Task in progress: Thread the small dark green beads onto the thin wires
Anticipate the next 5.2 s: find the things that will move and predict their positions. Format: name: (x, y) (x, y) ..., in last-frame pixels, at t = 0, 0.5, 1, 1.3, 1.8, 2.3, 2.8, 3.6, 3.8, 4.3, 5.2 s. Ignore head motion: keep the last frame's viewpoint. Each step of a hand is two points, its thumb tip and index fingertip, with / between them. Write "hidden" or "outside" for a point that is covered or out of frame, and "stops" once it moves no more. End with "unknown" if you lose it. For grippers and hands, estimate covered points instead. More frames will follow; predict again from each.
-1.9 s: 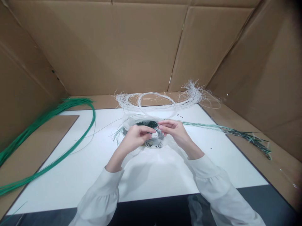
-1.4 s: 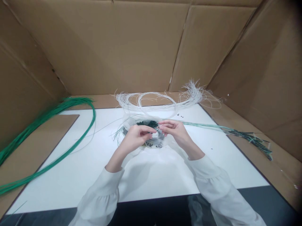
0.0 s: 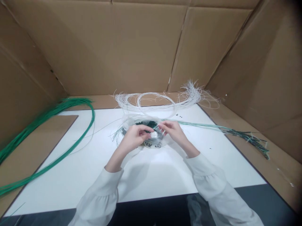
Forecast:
thin wire strand with dark green beads: (153, 129) (147, 133) (145, 134) (146, 134) (152, 130) (155, 131) stops
left hand: (151, 136)/(154, 133) (150, 132)/(152, 127) (148, 127)/(151, 126) (148, 128)/(152, 127) (153, 132)/(154, 129) (155, 134)/(157, 133) stops
right hand: (158, 127)/(158, 129) (155, 132)/(152, 133) (158, 131)/(153, 131) (158, 127)/(159, 123) (162, 125)/(162, 120) (164, 125)/(163, 121) (164, 124)/(162, 122) (164, 124)/(163, 122) (164, 125)/(163, 122) (163, 125)/(163, 123) (159, 129)/(158, 129)

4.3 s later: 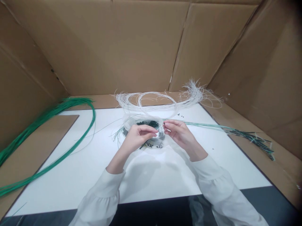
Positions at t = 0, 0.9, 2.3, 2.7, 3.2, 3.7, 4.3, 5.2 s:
thin wire strand with dark green beads: (157, 131) (157, 131) (156, 133) (152, 136) (152, 139) (153, 136) (153, 134) (152, 134)
left hand: (156, 135)/(159, 134) (155, 136)/(158, 135) (155, 136)/(158, 136) (156, 136)/(154, 130) (153, 124)/(156, 131) (153, 125)/(156, 131) (156, 135)/(155, 132) (153, 134)/(154, 132)
right hand: (165, 125)/(164, 123) (160, 129)/(160, 129) (158, 132)/(157, 129) (157, 132)/(156, 131) (156, 131)/(157, 134) (159, 128)/(161, 130) (162, 124)/(163, 126) (161, 125)/(162, 127)

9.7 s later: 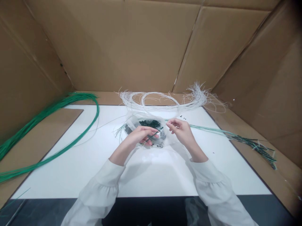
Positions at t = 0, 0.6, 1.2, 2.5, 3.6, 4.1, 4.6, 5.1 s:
right hand: (166, 123)/(167, 125) (167, 124)/(167, 126) (166, 123)/(166, 126) (162, 130)/(162, 131) (162, 130)/(163, 130) stops

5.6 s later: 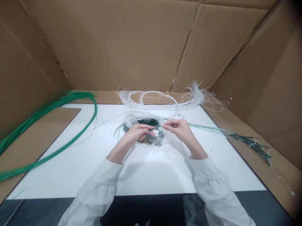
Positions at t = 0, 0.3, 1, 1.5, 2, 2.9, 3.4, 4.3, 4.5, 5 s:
left hand: (150, 133)/(155, 129) (151, 132)/(155, 128) (150, 128)/(153, 130) (150, 128)/(152, 129) (152, 130)/(152, 132) (158, 131)/(158, 131) (153, 129)/(154, 131) stops
right hand: (163, 127)/(164, 127) (163, 126)/(164, 127) (162, 128)/(163, 126) (166, 123)/(166, 123) (164, 127)/(164, 127) (161, 131)/(159, 131) (162, 126)/(161, 126) (159, 128)/(158, 130) (162, 122)/(158, 125) (158, 128)/(156, 127)

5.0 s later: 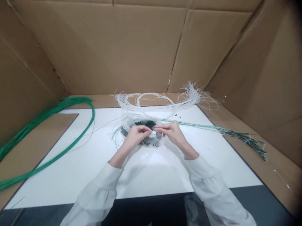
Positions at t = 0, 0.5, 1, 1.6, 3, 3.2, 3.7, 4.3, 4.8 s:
thin wire strand with dark green beads: (152, 130) (152, 130) (152, 130) (152, 130) (152, 130) (152, 130) (154, 129) (155, 123) (151, 123)
left hand: (151, 132)/(151, 134) (151, 131)/(151, 134) (151, 132)/(151, 134) (150, 131)/(151, 134) (150, 132)/(151, 134) (151, 131)/(151, 134) (153, 129)/(155, 132) (152, 129)/(153, 130) (151, 125)/(152, 124)
right hand: (155, 129)/(153, 128) (154, 129)/(151, 128) (156, 127)/(154, 129) (157, 126)/(154, 128) (157, 125)/(155, 129) (157, 125)/(156, 128) (162, 119)/(161, 121) (163, 113)/(163, 115) (152, 118)/(152, 121)

